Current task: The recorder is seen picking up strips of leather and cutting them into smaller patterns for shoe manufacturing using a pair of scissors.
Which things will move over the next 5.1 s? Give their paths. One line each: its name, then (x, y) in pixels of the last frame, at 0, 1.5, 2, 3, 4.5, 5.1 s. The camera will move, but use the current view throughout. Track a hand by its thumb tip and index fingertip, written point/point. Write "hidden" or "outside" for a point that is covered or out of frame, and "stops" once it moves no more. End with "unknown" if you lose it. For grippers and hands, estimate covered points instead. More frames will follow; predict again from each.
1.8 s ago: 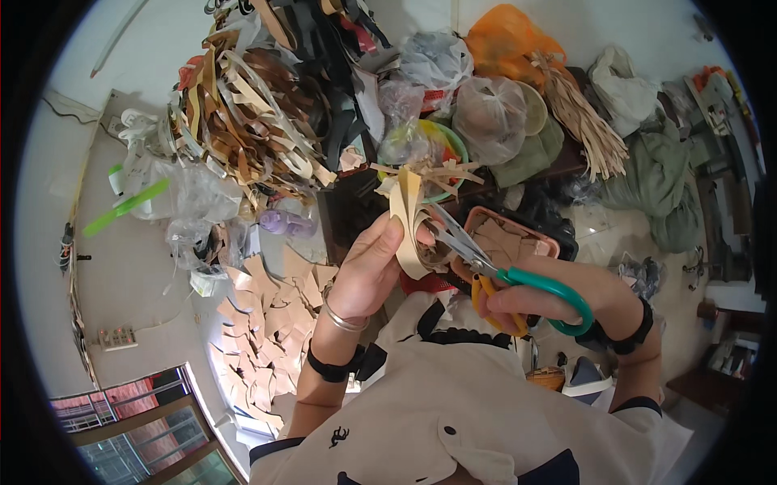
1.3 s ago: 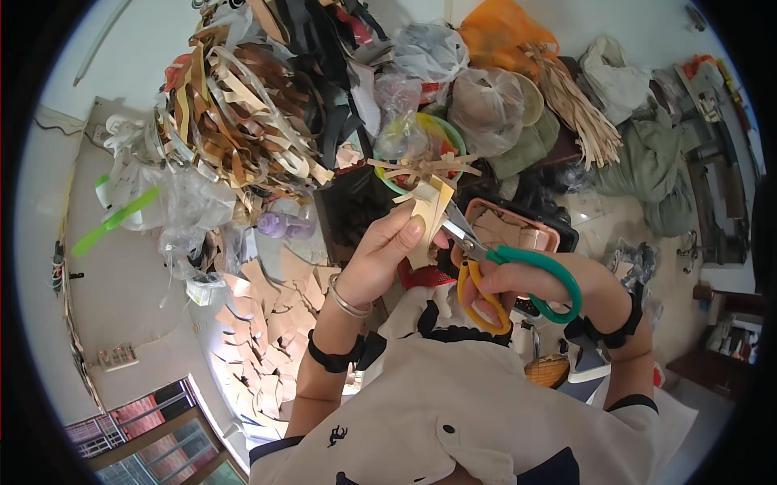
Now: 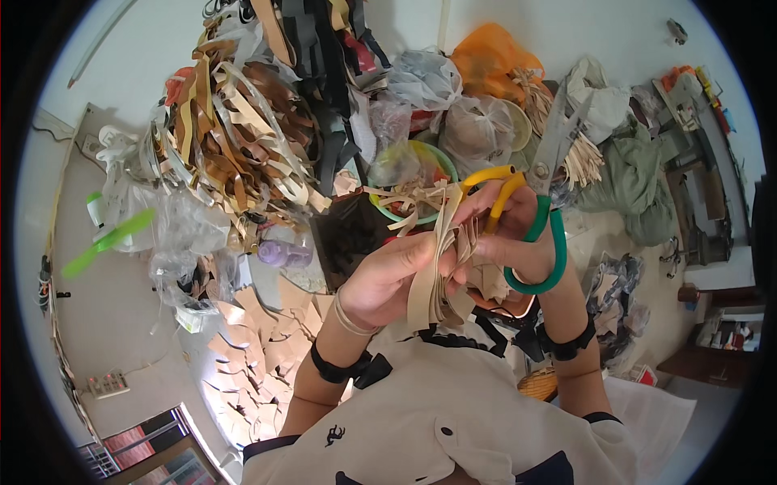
green and yellow handled scissors: (541, 179) (636, 211) (654, 217) (556, 167) (494, 209) (467, 231)
small bunch of beige leather strips: (437, 255) (486, 243) (525, 244) (445, 238) (444, 231) (440, 206)
left hand: (420, 241)/(443, 270) (453, 322)/(470, 310) (470, 312)/(505, 310) (430, 256)/(460, 245) (437, 247)/(450, 257) (431, 210)/(442, 221)
right hand: (478, 247)/(481, 205) (542, 231)/(574, 205) (564, 233)/(601, 209) (535, 190)/(548, 177) (457, 243)/(470, 224) (467, 245)/(471, 239)

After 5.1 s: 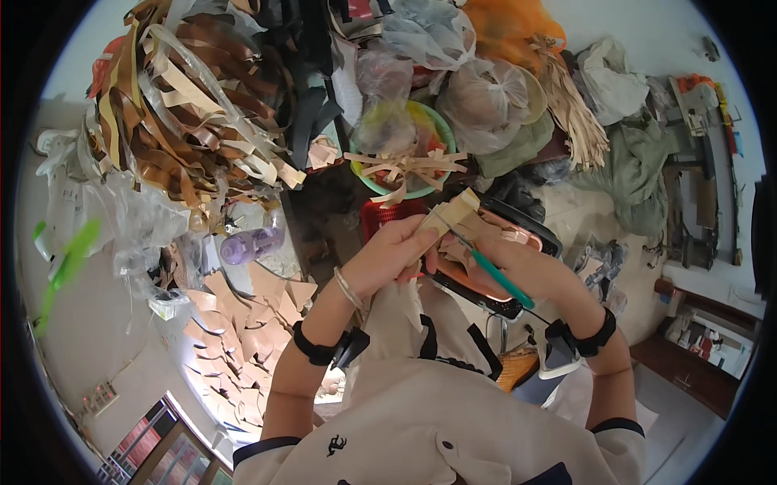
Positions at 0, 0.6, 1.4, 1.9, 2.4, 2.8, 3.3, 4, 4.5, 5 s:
green and yellow handled scissors: (474, 251) (494, 202) outside outside (372, 428) (352, 415) (348, 403) (348, 409) (352, 413) (321, 416)
small bunch of beige leather strips: (444, 218) (415, 258) (429, 480) outside (345, 453) (333, 429) (343, 420) (339, 433) (339, 426) (350, 429)
left hand: (435, 229)/(446, 238) (420, 251)/(433, 213) (442, 480)/(419, 464) outside (349, 460)/(357, 452) (337, 435)/(343, 430) (340, 422)/(346, 414) (342, 441)/(349, 432) (342, 431)/(346, 424) (349, 432)/(344, 420)
right hand: (472, 272)/(476, 258) (458, 248)/(447, 220) outside outside (379, 434)/(373, 426) (360, 421)/(354, 412) (357, 410)/(360, 406) (358, 418)/(355, 410) (358, 419)/(356, 412) (343, 431)/(342, 421)

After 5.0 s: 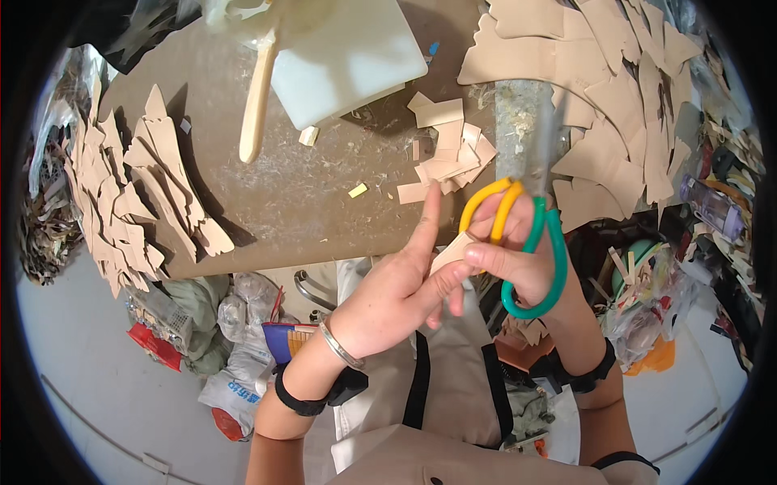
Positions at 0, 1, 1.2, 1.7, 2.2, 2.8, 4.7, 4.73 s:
green and yellow handled scissors: (537, 188) (481, 260) (473, 230) (596, 194) (497, 288) (476, 230) (536, 203) (543, 202)
small bunch of beige leather strips: (452, 253) (441, 229) (417, 216) (458, 281) (438, 241) (431, 202) (445, 258) (444, 265)
left hand: (463, 267)/(428, 200) (433, 242)/(454, 257) (424, 212)/(441, 231) (444, 302)/(461, 281) (423, 271)/(440, 272) (431, 208)/(448, 221) (447, 266)/(451, 236) (450, 277)/(455, 244)
right hand: (474, 252)/(475, 226) (486, 291)/(501, 276) (472, 267)/(484, 263) (497, 264)/(503, 216) (491, 312)/(510, 291) (482, 262)/(493, 263) (470, 262)/(474, 249) (471, 263)/(475, 240)

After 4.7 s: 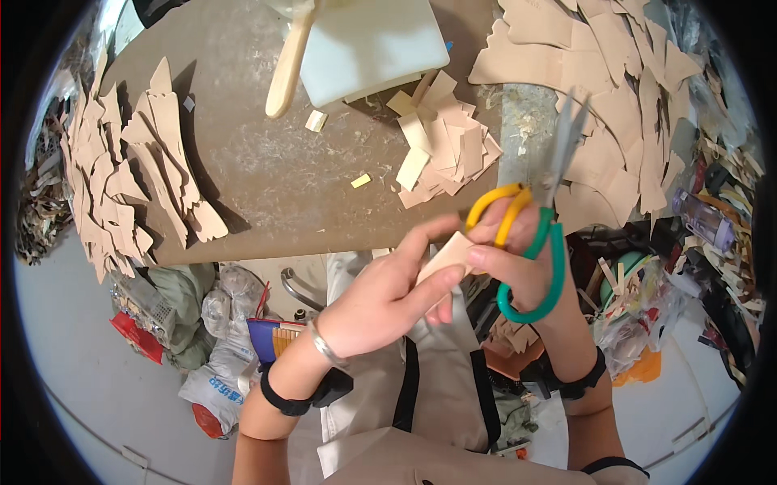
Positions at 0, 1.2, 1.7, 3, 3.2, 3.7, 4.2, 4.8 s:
green and yellow handled scissors: (546, 200) (485, 230) (557, 220) (470, 241) (481, 224) (545, 161) (496, 282) (471, 244)
small bunch of beige leather strips: (446, 259) (431, 197) (454, 302) (419, 216) (405, 226) (419, 270) (426, 256) (410, 235)
left hand: (454, 270)/(456, 240) (433, 206)/(438, 221) (458, 301)/(464, 240) (428, 216)/(442, 235) (427, 209)/(445, 211) (427, 282)/(442, 295) (429, 268)/(447, 277) (431, 229)/(440, 243)
right hand: (474, 258)/(477, 236) (480, 259)/(490, 264) (479, 288)/(481, 253) (468, 279)/(486, 272) (469, 265)/(481, 263) (475, 229)/(486, 194) (493, 318)/(506, 288) (478, 279)/(494, 274)

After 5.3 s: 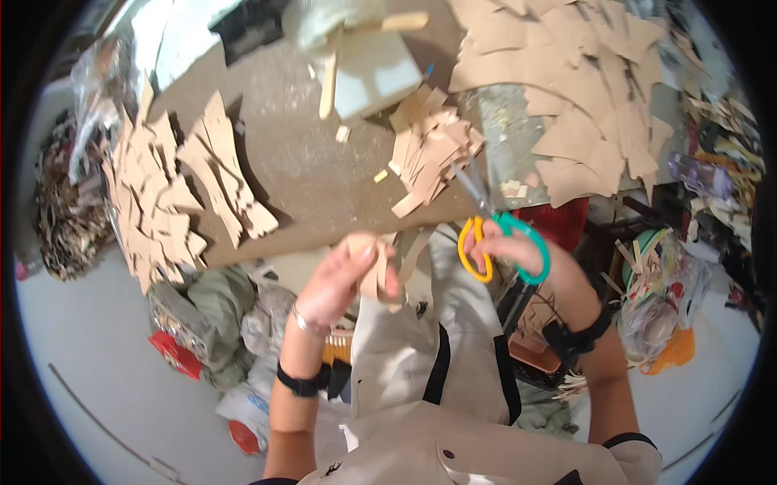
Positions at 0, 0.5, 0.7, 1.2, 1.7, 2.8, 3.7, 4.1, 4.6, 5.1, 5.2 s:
green and yellow handled scissors: (488, 209) (485, 276) (570, 229) (662, 102) (662, 102) (662, 102) (662, 102) hidden hidden hidden hidden
small bunch of beige leather strips: (374, 264) (411, 391) (432, 398) (621, 349) (669, 384) outside outside (541, 478) (599, 452) (585, 427) (578, 426)
left hand: (370, 250)/(390, 253) (413, 390)/(422, 381) (439, 403)/(445, 390) (639, 328)/(629, 321) (672, 400)/(665, 392) outside outside (548, 482)/(544, 484) (617, 410)/(618, 406) (628, 362)/(629, 361) (630, 359)/(633, 358)
right hand: (473, 245)/(477, 260) (482, 308)/(490, 296) (566, 270)/(577, 249) (675, 220)/(673, 199) (656, 386)/(662, 374) (552, 482)/(559, 474) outside (538, 472)/(540, 466) (602, 451)/(603, 446) (585, 430)/(584, 426) (577, 430)/(577, 426)

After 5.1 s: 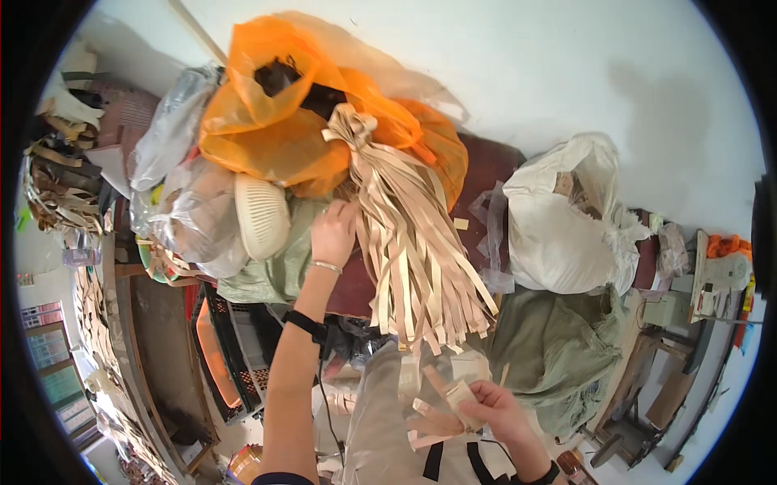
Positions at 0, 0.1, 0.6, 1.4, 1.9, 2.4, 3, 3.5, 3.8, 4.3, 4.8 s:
small bunch of beige leather strips: (455, 400) (457, 401) (511, 369) outside hidden hidden hidden hidden hidden hidden hidden
large tied bundle of beige leather strips: (410, 236) (410, 236) (398, 243) (475, 379) outside outside outside outside outside outside outside
left hand: (351, 212)/(354, 204) (355, 199)/(359, 187) (341, 169)/(337, 165) outside unknown
right hand: (465, 405)/(459, 396) (466, 408)/(463, 400) (518, 385)/(517, 376) outside outside outside outside unknown

